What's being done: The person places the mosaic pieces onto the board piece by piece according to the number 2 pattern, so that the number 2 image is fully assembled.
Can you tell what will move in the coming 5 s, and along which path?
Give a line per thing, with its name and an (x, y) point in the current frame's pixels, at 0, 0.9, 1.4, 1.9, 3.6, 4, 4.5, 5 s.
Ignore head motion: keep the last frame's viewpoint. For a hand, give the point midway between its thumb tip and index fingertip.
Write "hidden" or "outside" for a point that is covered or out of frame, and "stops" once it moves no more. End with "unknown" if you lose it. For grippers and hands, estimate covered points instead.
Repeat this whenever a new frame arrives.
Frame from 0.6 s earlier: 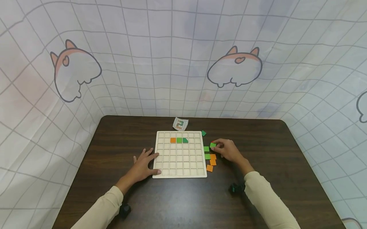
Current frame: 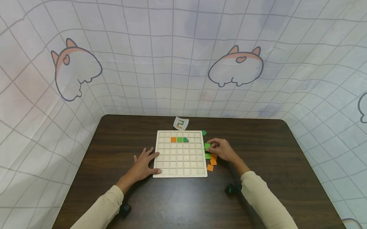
light green square tile: (208, 146) (195, 146) (189, 147) (187, 145) stops
right hand: (206, 145) (193, 145) (188, 145) (186, 144) (185, 144) (185, 144) (194, 138) (203, 133)

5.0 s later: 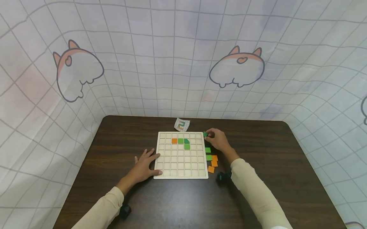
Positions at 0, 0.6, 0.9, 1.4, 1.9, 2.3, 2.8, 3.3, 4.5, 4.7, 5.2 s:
dark green quarter-circle tile: (205, 134) (205, 134) (206, 135) (206, 136) (207, 136) (207, 138) (209, 138) (211, 139) (209, 143) (208, 141) (206, 142)
right hand: (204, 135) (203, 133) (203, 133) (203, 135) (204, 136) (205, 138) (206, 138) (209, 139) (206, 143) stops

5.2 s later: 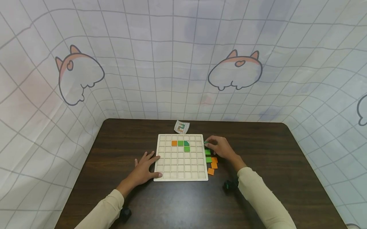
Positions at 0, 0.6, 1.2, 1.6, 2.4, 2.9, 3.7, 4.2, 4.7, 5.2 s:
dark green quarter-circle tile: (206, 143) (199, 147) (194, 151) (191, 153) (188, 155) stops
right hand: (204, 142) (198, 146) (195, 150) (190, 153) (187, 154) (186, 153) (186, 153) (186, 153) (189, 150) (202, 148)

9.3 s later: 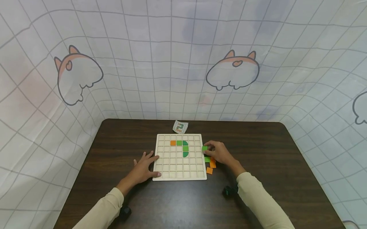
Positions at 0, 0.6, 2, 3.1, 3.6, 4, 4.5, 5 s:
light green square tile: (205, 149) (199, 152) (183, 154) (179, 154) stops
right hand: (203, 148) (197, 151) (181, 152) (178, 153) (178, 153) (178, 153) (179, 152) (199, 147)

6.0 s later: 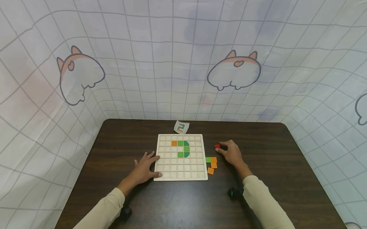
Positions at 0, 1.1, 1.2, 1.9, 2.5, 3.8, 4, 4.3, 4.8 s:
red quarter-circle tile: (217, 146) (217, 146) (217, 146) (214, 145) (207, 145) (185, 152) (183, 152) (179, 154) (174, 155)
right hand: (216, 145) (215, 145) (215, 145) (212, 144) (206, 144) (185, 150) (182, 151) (179, 152) (174, 152)

